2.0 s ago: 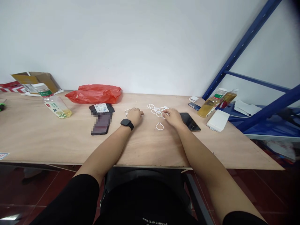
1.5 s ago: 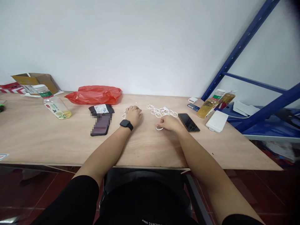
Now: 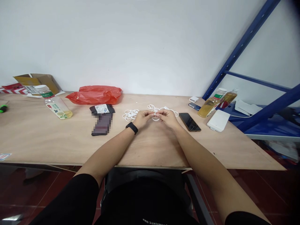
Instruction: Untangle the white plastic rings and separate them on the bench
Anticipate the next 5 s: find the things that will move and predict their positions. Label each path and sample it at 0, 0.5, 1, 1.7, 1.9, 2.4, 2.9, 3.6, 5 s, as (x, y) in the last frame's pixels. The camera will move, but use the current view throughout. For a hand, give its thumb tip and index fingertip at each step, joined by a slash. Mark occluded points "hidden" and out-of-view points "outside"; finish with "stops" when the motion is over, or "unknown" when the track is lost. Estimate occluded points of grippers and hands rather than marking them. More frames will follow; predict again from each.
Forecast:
left hand: (156, 114)/(155, 115) (156, 114)/(156, 115) (156, 115)/(156, 117) (145, 118)/(146, 116) (143, 118)/(143, 117) (139, 115)/(140, 115) (153, 123)/(153, 118) (153, 117)/(153, 119) (152, 119)/(155, 115)
right hand: (155, 114)/(155, 114) (155, 114)/(156, 115) (154, 115)/(155, 116) (160, 115)/(158, 111) (160, 119)/(156, 116) (157, 122)/(154, 122) (157, 122)/(154, 118) (155, 117)/(156, 113) (154, 119)/(153, 116)

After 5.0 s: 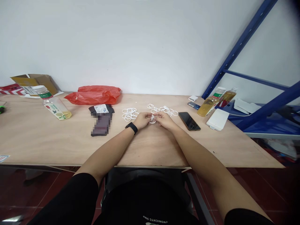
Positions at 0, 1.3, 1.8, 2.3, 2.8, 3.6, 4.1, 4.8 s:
left hand: (152, 119)/(154, 115) (154, 118)/(153, 116) (154, 116)/(152, 118) (154, 116)/(153, 117) (154, 115)/(152, 115) (141, 117)/(142, 116) (153, 121)/(155, 112) (153, 120)/(156, 114)
right hand: (154, 119)/(152, 116) (153, 116)/(153, 115) (153, 117)/(153, 116) (153, 117)/(153, 115) (152, 116)/(152, 115) (148, 126)/(148, 123) (153, 115)/(153, 114) (153, 115)/(153, 115)

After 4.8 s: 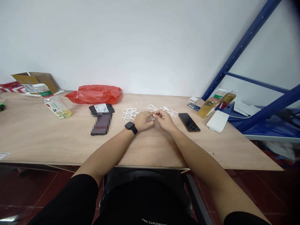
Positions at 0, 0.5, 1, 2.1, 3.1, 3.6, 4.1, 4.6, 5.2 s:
white plastic ring: (153, 117) (146, 116) hidden hidden hidden hidden hidden hidden hidden
white plastic ring: hidden (166, 116) (166, 119) (157, 119) (153, 119) (153, 119) (153, 118) hidden hidden
white plastic ring: hidden hidden hidden hidden hidden hidden hidden (168, 113) (153, 121)
left hand: (154, 120)/(157, 114) (145, 118)/(146, 115) (145, 118)/(146, 114) (157, 118)/(156, 117) (153, 115)/(153, 115) (155, 115)/(154, 115) (155, 114)/(154, 115) (146, 118)/(149, 118) (152, 121)/(152, 120)
right hand: (154, 115)/(153, 116) (165, 113)/(164, 111) (167, 117)/(166, 117) (154, 118)/(156, 119) (153, 115)/(154, 115) (153, 115)/(154, 115) (152, 114)/(153, 114) (167, 116)/(166, 114) (154, 121)/(152, 120)

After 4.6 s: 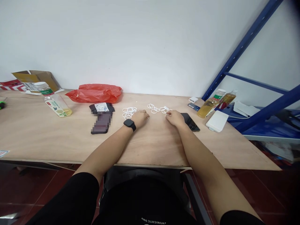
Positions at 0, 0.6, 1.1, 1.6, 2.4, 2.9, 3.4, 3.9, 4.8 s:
white plastic ring: (168, 113) (153, 121) (153, 119) (154, 119) (153, 118) (153, 119) (145, 116) (146, 117) hidden
white plastic ring: hidden hidden hidden hidden hidden hidden hidden (164, 114) (154, 117)
left hand: (146, 117)/(149, 117) (153, 120)/(152, 119) (154, 123)/(154, 118) (153, 115)/(152, 114) (154, 115)/(154, 115) (152, 117)/(154, 116) (144, 113)/(144, 113) (145, 112)/(145, 110) (155, 115)/(155, 115)
right hand: (167, 116)/(167, 114) (155, 121)/(152, 119) (156, 120)/(153, 119) (155, 117)/(154, 115) (154, 116)/(154, 116) (154, 116)/(153, 116) (172, 116)/(171, 114) (166, 114)/(165, 111) (155, 115)/(155, 115)

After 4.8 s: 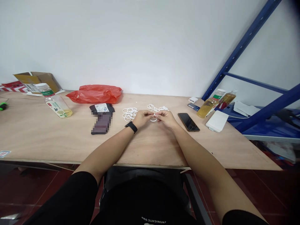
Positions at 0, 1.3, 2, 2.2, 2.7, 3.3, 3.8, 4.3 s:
white plastic ring: (154, 117) (145, 117) hidden hidden hidden hidden hidden hidden
white plastic ring: hidden (164, 117) (156, 117) (156, 118) (154, 117) (148, 115) (145, 117) hidden
white plastic ring: hidden hidden hidden hidden hidden hidden (162, 112) (151, 115)
left hand: (155, 115)/(154, 115) (140, 114)/(141, 114) (154, 117)/(156, 115) (155, 118)/(156, 117) (155, 116)/(154, 117) (150, 114)/(150, 114) (142, 115)/(141, 116) (149, 111)/(151, 110)
right hand: (154, 115)/(155, 115) (165, 115)/(163, 113) (155, 117)/(155, 119) (156, 116)/(156, 117) (154, 115)/(155, 115) (158, 113)/(156, 112) (163, 115)/(162, 113) (154, 117)/(152, 117)

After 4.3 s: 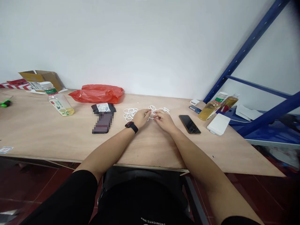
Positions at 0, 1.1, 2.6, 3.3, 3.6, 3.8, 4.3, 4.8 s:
white plastic ring: hidden hidden (161, 116) (154, 115) (155, 115) (154, 115) (154, 115) (145, 117)
left hand: (150, 112)/(152, 111) (155, 114)/(155, 115) (149, 114)/(150, 114) (155, 115)/(154, 114) (156, 115)/(154, 114) (155, 114)/(153, 114) (154, 114)/(153, 114) (144, 115)/(143, 115)
right hand: (155, 118)/(153, 118) (154, 114)/(154, 115) (163, 119)/(162, 119) (156, 115)/(154, 114) (155, 115)/(155, 115) (155, 115)/(155, 114) (154, 114)/(154, 114) (163, 116)/(164, 111)

